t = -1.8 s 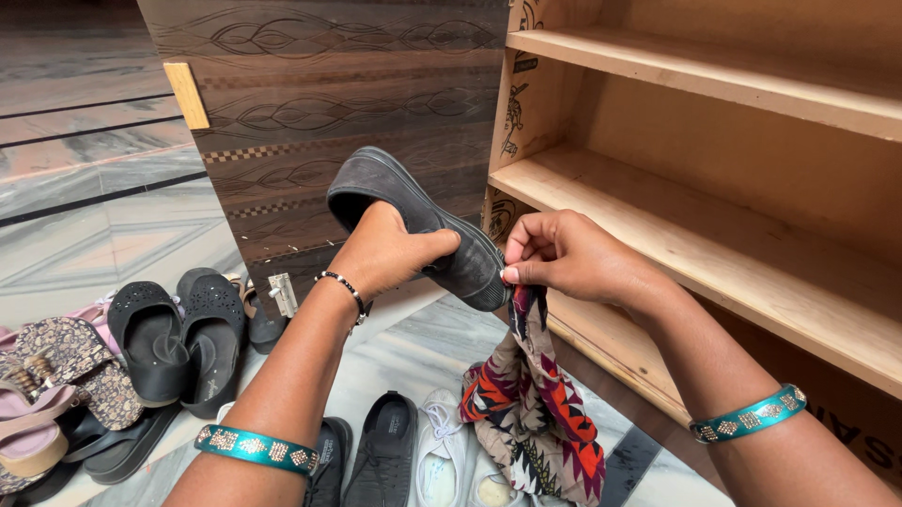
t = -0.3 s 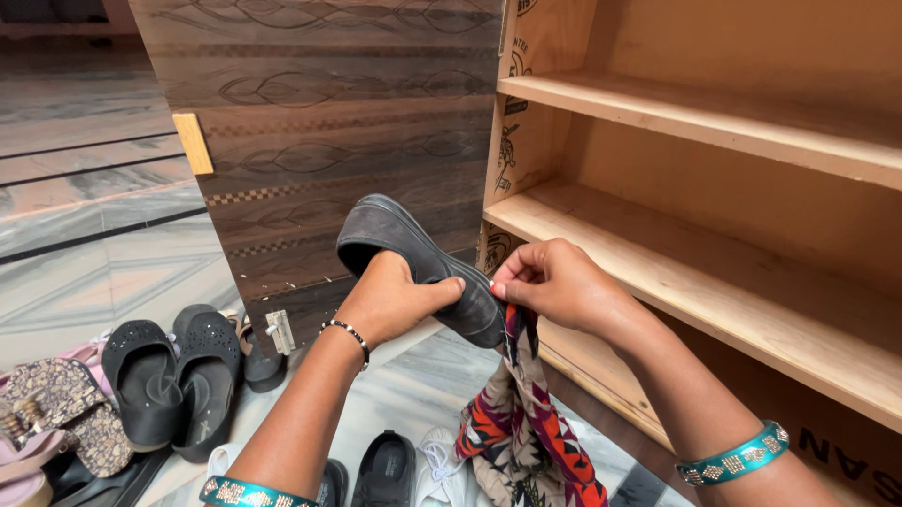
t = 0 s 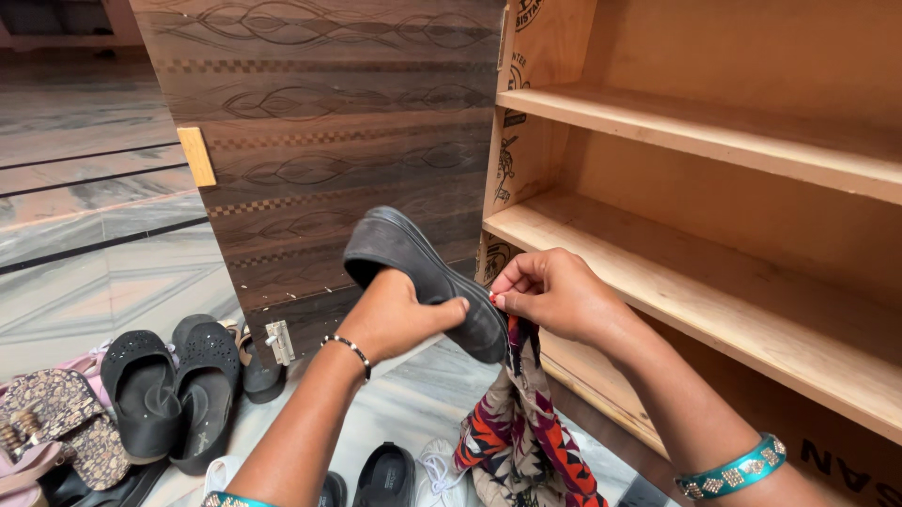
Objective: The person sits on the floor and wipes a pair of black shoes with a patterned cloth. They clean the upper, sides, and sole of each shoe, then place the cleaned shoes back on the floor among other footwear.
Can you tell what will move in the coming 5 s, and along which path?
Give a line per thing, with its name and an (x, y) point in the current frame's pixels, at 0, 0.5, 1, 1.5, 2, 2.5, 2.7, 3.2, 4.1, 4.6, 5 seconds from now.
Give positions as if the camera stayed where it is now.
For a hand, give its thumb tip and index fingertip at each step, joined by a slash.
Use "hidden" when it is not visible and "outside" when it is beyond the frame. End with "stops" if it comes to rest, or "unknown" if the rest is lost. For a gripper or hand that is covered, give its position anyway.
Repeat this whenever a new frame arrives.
black lace-up shoe: (428, 277) (437, 284) (446, 291) (455, 296) (464, 292) (467, 293) (468, 290) (461, 281) (437, 274) (423, 264) (424, 260)
patterned cloth: (524, 430) (531, 433) (530, 436) (528, 428) (530, 422) (526, 415) (523, 412) (519, 407) (508, 429) stops
left hand: (461, 309)/(451, 309) (469, 321)/(455, 316) (476, 329)/(469, 322) (488, 340)/(476, 328) (494, 343)/(477, 322) (494, 350)/(470, 343) (495, 353)/(467, 342) (485, 347)/(451, 336) (465, 323)/(442, 314) (454, 308)/(437, 299) (459, 303)/(448, 294)
right hand: (495, 300)/(495, 300) (506, 315)/(512, 316) (501, 313)/(497, 308) (486, 289)/(486, 284) (488, 277)/(486, 264) (487, 264)/(488, 254) (488, 256)/(488, 255) (488, 256)/(483, 240) (486, 311)/(475, 297) (490, 321)/(495, 318) (489, 301)/(492, 298)

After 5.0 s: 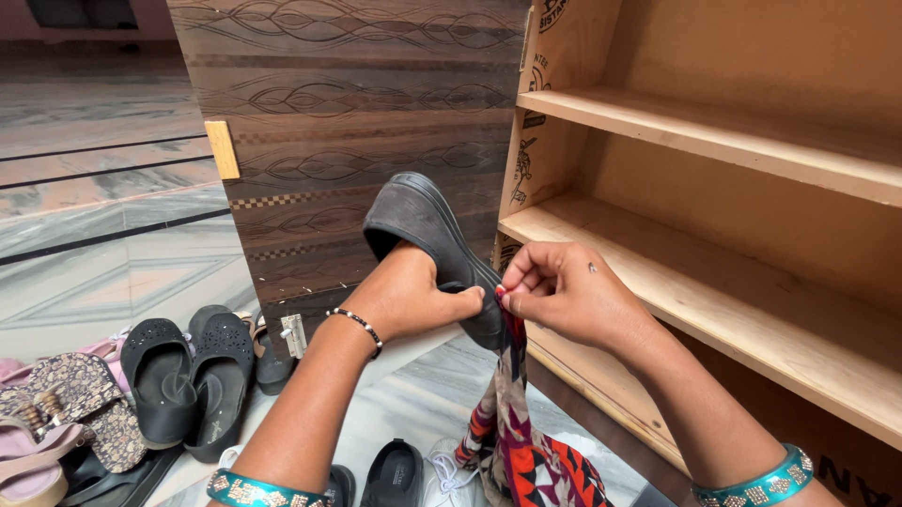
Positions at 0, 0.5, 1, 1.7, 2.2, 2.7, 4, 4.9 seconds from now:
black lace-up shoe: (444, 255) (460, 262) (452, 258) (440, 244) (436, 240) (444, 249) (435, 250) (423, 249)
left hand: (478, 300)/(466, 290) (494, 322)/(476, 313) (485, 312)/(468, 300) (472, 287)/(463, 278) (468, 280)/(459, 274) (477, 295)/(469, 282) (466, 293)/(459, 283) (455, 271)/(440, 284)
right hand: (507, 299)/(510, 296) (502, 282)/(503, 282) (510, 300)/(513, 301) (514, 316)/(524, 294) (520, 303)/(524, 281) (516, 286)/(516, 285) (512, 320)/(500, 293) (511, 312)/(521, 296)

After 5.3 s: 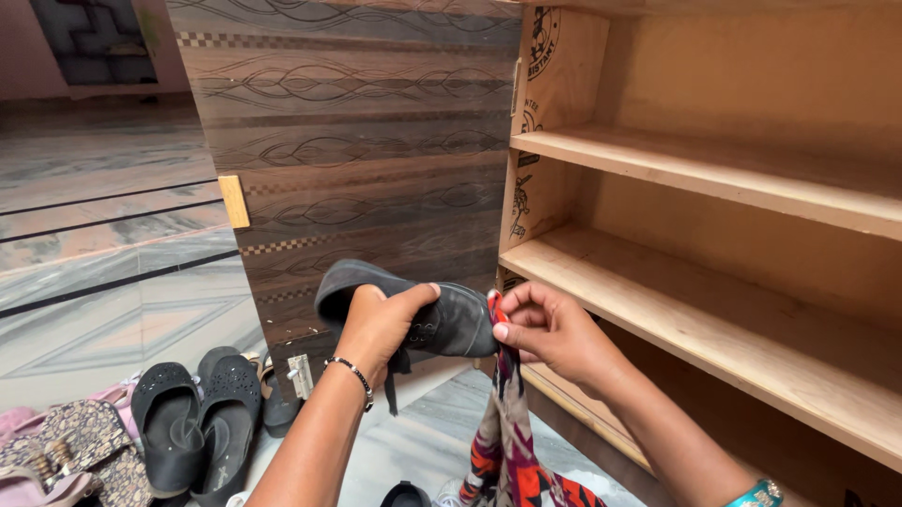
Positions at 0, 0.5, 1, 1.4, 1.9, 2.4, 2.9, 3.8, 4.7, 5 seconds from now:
black lace-up shoe: (423, 313) (430, 309) (434, 304) (433, 306) (431, 307) (435, 304) stops
patterned cloth: (513, 430) (518, 420) (513, 418) (512, 421) (512, 422) (518, 412) (518, 407) (508, 399) (506, 399) (504, 426)
left hand: (433, 289)/(426, 312) (452, 315)/(455, 312) (455, 306)/(459, 301) (455, 315)/(459, 309) (463, 326)/(466, 324) (473, 329)/(476, 329) (480, 316)/(484, 319) (472, 301)/(479, 298) (457, 298)/(462, 290) (464, 296)/(462, 290)
right hand: (498, 331)/(502, 317) (511, 324)/(511, 293) (507, 314)/(507, 297) (519, 318)/(504, 271) (511, 307)/(507, 267) (531, 281)/(521, 281) (515, 295)/(514, 282) (509, 293)/(512, 278) (505, 305)/(514, 260) (489, 317)/(528, 262)

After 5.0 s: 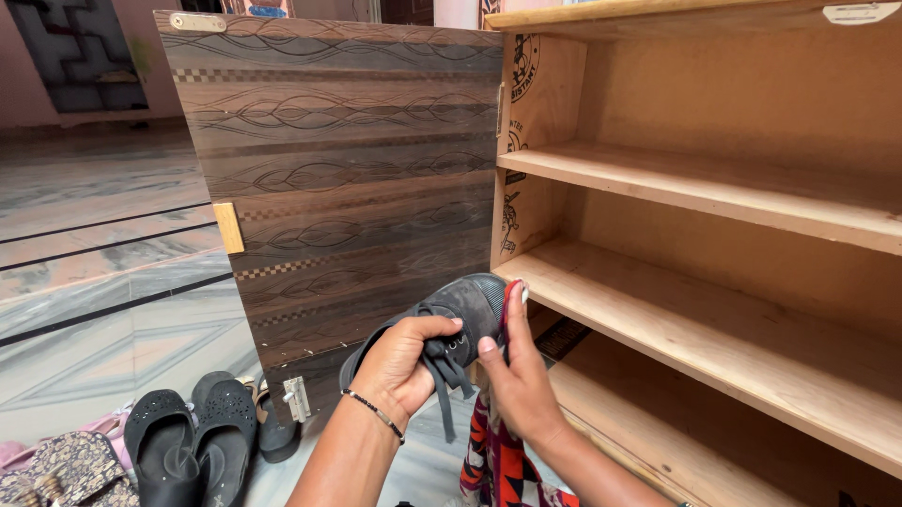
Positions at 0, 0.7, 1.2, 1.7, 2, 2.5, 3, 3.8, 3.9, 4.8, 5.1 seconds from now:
black lace-up shoe: (434, 324) (444, 319) (437, 319) (446, 317) (458, 320) (441, 323) (422, 335) (426, 325) (422, 327) (417, 328) (411, 312)
patterned cloth: (502, 448) (516, 423) (518, 422) (531, 434) (515, 444) (488, 461) (512, 447) (502, 437) (508, 437) (499, 438) (519, 434)
left hand: (457, 317)/(455, 311) (474, 326)/(476, 316) (452, 316)/(456, 312) (473, 316)/(476, 311) (447, 280)/(485, 285) (416, 274)/(452, 296) (443, 287)/(490, 305) (496, 336)/(500, 323) (487, 340)/(491, 340) (472, 344)/(463, 359) (451, 316)/(454, 324)
right hand: (483, 338)/(518, 281) (522, 292)/(517, 261) (523, 296)/(517, 273) (537, 282)/(528, 266) (505, 304)/(495, 286) (468, 326)/(455, 319) (487, 306)/(473, 286) (504, 274)/(496, 260) (496, 279)/(488, 264) (511, 289)/(496, 278) (552, 274)/(559, 276)

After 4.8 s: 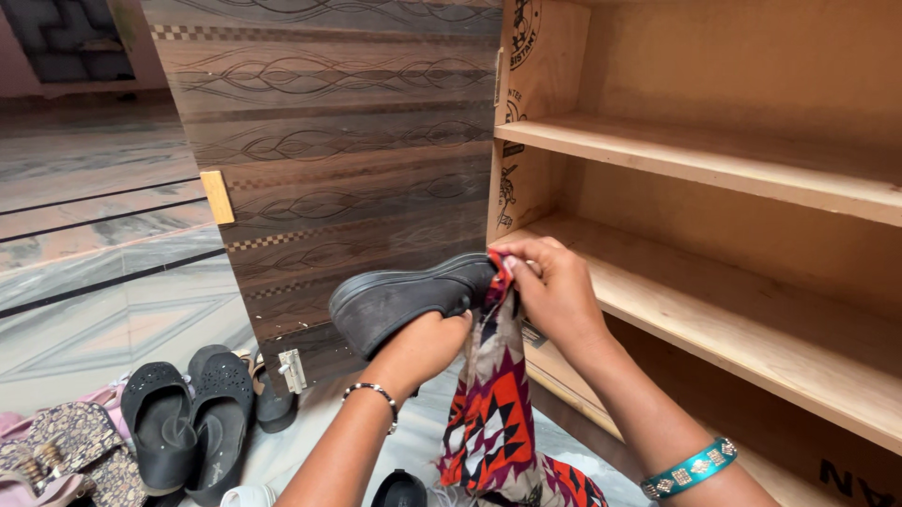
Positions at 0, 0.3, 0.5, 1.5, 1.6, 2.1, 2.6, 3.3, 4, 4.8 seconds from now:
black lace-up shoe: (413, 297) (407, 279) (413, 275) (424, 262) (425, 263) (434, 266) (420, 283) (425, 282) (426, 288) (430, 304)
patterned cloth: (495, 406) (514, 402) (532, 409) (461, 426) (460, 428) (488, 416) (493, 422) (499, 474) (493, 477) (498, 450)
left hand: (469, 313)/(459, 329) (447, 285)/(451, 293) (436, 273)/(435, 269) (423, 272)/(409, 270) (428, 271)/(420, 266) (456, 283)/(466, 265) (467, 294)/(467, 291) (482, 275)/(470, 279) (482, 286)/(475, 287) (491, 313)/(488, 322)
right hand: (510, 257)/(495, 246) (553, 242)/(560, 245) (558, 253)/(573, 256) (458, 321)/(439, 298) (469, 319)/(445, 291) (494, 292)/(476, 230) (499, 335)/(459, 256) (498, 332)/(482, 252) (499, 324)/(474, 290) (509, 326)/(496, 231)

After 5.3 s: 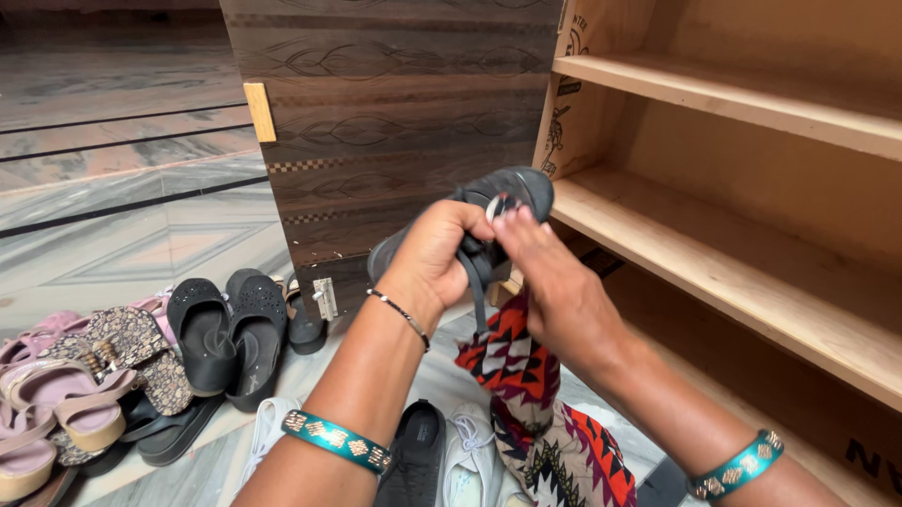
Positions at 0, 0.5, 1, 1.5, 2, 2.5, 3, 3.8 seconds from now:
black lace-up shoe: (462, 218) (486, 218) (478, 212) (477, 227) (470, 215) (467, 225) (473, 220) (475, 225)
patterned cloth: (528, 387) (530, 375) (537, 373) (536, 368) (533, 371) (542, 370) (567, 367) (561, 370)
left hand: (484, 228)/(490, 215) (503, 238)/(524, 219) (506, 227)/(496, 217) (514, 255)/(511, 255) (514, 245)/(510, 257) (516, 279)/(517, 283) (520, 250)/(513, 284) (504, 270)/(504, 289)
right hand: (548, 291)/(502, 220) (551, 269)/(530, 179) (569, 291)/(538, 209) (568, 259)/(546, 168) (556, 283)/(540, 207) (560, 261)/(526, 188) (603, 248)/(573, 165) (591, 243)/(561, 173)

